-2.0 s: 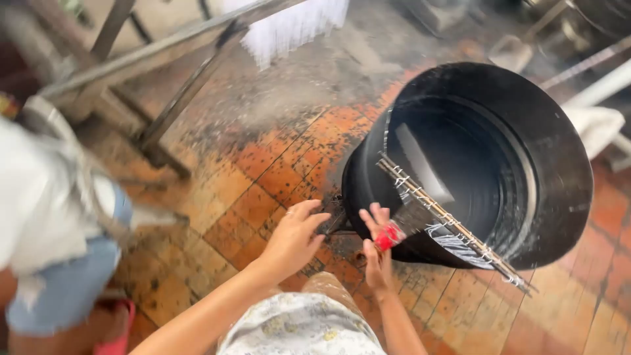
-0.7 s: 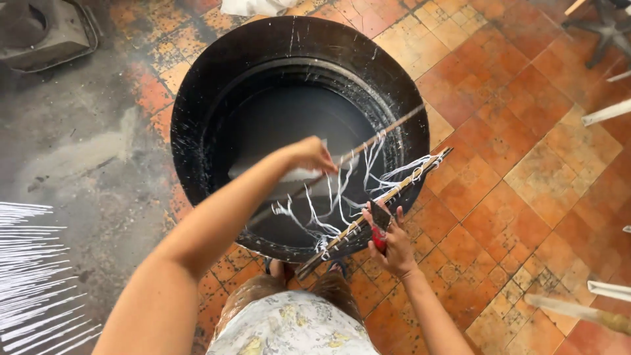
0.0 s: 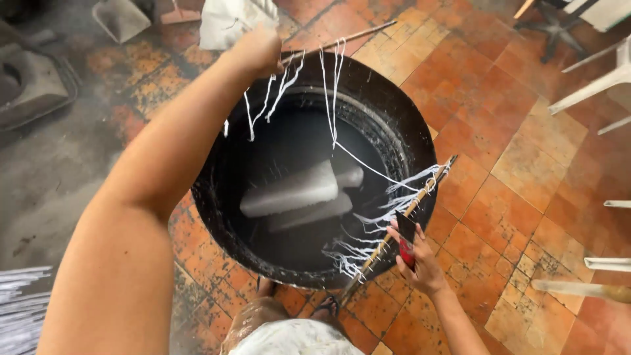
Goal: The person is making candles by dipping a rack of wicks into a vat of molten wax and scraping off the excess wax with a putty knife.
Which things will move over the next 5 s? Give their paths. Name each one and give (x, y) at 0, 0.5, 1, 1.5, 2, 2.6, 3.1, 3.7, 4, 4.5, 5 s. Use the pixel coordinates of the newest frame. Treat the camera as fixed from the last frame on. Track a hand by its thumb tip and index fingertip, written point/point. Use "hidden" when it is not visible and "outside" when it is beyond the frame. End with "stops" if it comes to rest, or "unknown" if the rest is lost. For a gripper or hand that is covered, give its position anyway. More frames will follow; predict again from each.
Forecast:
red-handled putty knife: (406, 247) (357, 163) (363, 168) (339, 187) (340, 194) (335, 201) (349, 114) (345, 101) stops
wooden stick with white wicks: (281, 59) (266, 29) (275, 41) (292, 165) (294, 127) (289, 127) (286, 104) (277, 94) (278, 93) (284, 100) (285, 100)
left hand: (279, 70)/(271, 61) (275, 44)/(267, 42) (276, 59)/(275, 58) (297, 178)/(296, 178) (296, 140)/(295, 141) (292, 137)/(285, 137) (291, 118)/(290, 115) (283, 109)/(283, 105) (282, 109)/(283, 105) (285, 114)/(286, 105) (312, 109)/(311, 106)
right hand: (396, 254)/(388, 228) (346, 167)/(346, 173) (347, 176)/(352, 182) (320, 200)/(322, 205) (322, 206)/(323, 210) (317, 213)/(319, 217) (345, 123)/(351, 114) (341, 112)/(344, 101) (351, 116)/(352, 111) stops

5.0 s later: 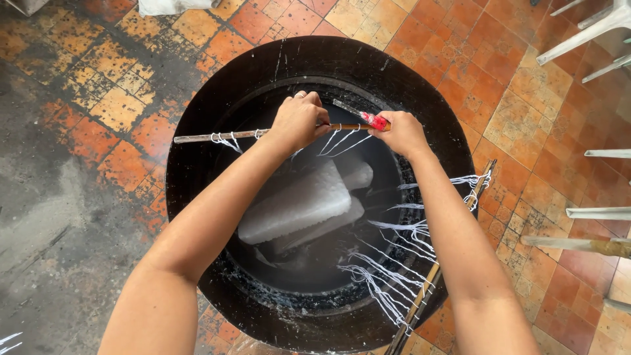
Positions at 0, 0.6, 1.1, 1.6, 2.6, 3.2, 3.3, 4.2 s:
red-handled putty knife: (367, 117) (378, 117) (379, 118) (386, 106) (432, 239) (410, 248) (410, 247) (400, 243)
wooden stick with white wicks: (296, 129) (302, 127) (304, 128) (294, 109) (288, 119) (288, 142) (288, 139) (292, 143)
left hand: (327, 130)/(325, 125) (255, 131)/(257, 126) (274, 128)/(274, 115) (291, 116)/(287, 109) (288, 123)/(284, 122) (290, 146)/(284, 145) (290, 139)/(286, 140) (296, 145)/(294, 146)
right hand: (372, 132)/(374, 126) (381, 132)/(384, 127) (382, 133)/(385, 127) (384, 124)/(390, 102) (416, 251)/(418, 233) (394, 260)/(394, 245) (394, 259)/(394, 245) (386, 255)/(386, 241)

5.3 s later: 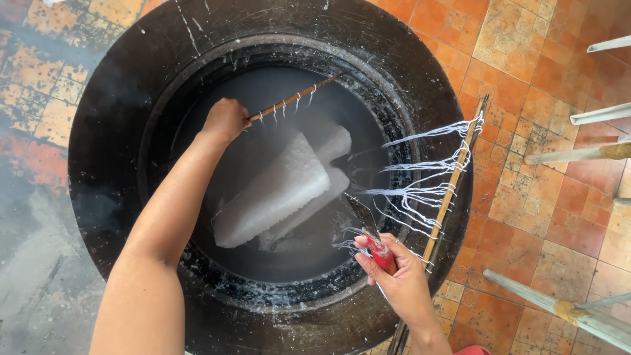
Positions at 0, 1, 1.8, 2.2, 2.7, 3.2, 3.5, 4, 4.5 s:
red-handled putty knife: (375, 243) (368, 240) (368, 240) (367, 241) (368, 241) (366, 245) (368, 244) (404, 233) (365, 87)
wooden stick with white wicks: (245, 120) (252, 124) (257, 126) (250, 126) (237, 119) (242, 126) (237, 127) (240, 126) (251, 141)
left hand: (249, 123)/(246, 125) (256, 128)/(254, 128) (261, 130)/(259, 129) (253, 129)/(251, 130) (239, 121)/(236, 122) (247, 128)/(242, 130) (242, 129)/(237, 130) (241, 131)/(234, 134) (239, 149)/(242, 150)
right hand: (358, 258)/(356, 242) (353, 255)/(352, 238) (355, 253)/(354, 237) (354, 255)/(353, 239) (357, 257)/(354, 242) (352, 258)/(350, 242) (355, 255)/(351, 242) (375, 252)/(373, 243) (358, 126)/(359, 88)

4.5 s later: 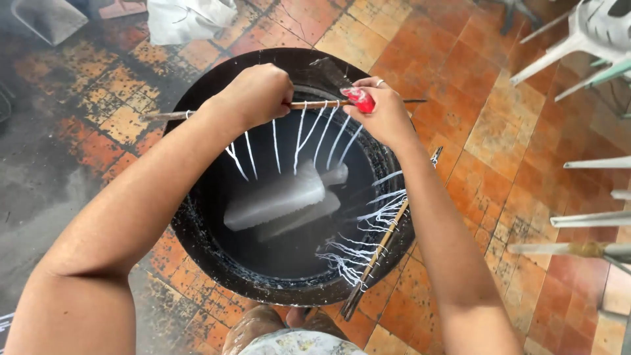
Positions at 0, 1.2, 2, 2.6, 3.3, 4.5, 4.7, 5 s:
red-handled putty knife: (350, 92) (378, 129) (382, 134) (389, 174) (319, 180) (268, 203) (265, 202) (254, 158)
wooden stick with white wicks: (290, 106) (312, 144) (312, 150) (312, 134) (302, 86) (281, 53) (281, 66) (285, 78)
left hand: (282, 109)/(284, 110) (239, 141)/(242, 140) (198, 158)/(202, 147) (192, 158)/(195, 154) (156, 130)/(159, 127) (152, 103)/(159, 108) (168, 114)/(170, 115) (179, 120)/(183, 123)
right hand: (344, 108)/(348, 94) (373, 154)/(378, 131) (378, 160)/(385, 139) (392, 184)/(389, 180) (319, 183)/(330, 189) (269, 205)/(280, 207) (268, 202)/(280, 212) (255, 168)/(268, 166)

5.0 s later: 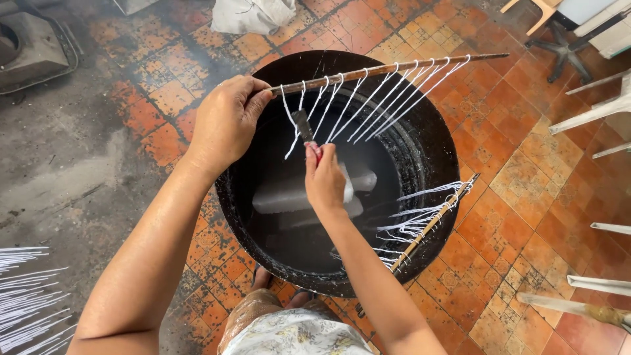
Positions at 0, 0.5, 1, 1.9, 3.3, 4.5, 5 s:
red-handled putty knife: (310, 142) (296, 183) (322, 142) (386, 128) (388, 123) hidden (122, 222)
wooden stick with white wicks: (370, 71) (380, 62) (382, 72) (379, 97) (393, 128) hidden outside
left hand: (270, 90)/(270, 93) (275, 79)/(277, 85) (274, 88)/(276, 93) (278, 100)/(278, 102) (301, 122)/(301, 124) outside unknown
right hand: (310, 151)/(320, 152) (296, 190)/(307, 191) (319, 150)/(330, 151) (364, 147)/(366, 137) (380, 138)/(389, 127) unknown

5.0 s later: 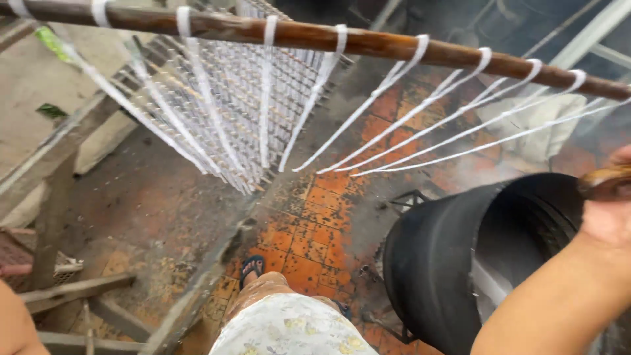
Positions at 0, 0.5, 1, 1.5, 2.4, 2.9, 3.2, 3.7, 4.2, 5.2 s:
red-handled putty knife: (606, 183) (324, 142) (257, 220) (257, 226) (378, 278) outside outside outside outside (587, 354)
wooden stick with white wicks: (306, 36) (29, 121) (84, 176) (115, 167) (157, 169) hidden hidden hidden hidden hidden
pale wooden stick with white wicks: outside outside outside outside outside outside outside outside (601, 225) (603, 249)
right hand: (623, 161)/outside (298, 152)/(305, 154) (239, 222)/(243, 226) (238, 228)/(242, 232) (365, 268)/(358, 274) outside outside outside outside (578, 341)/(569, 342)

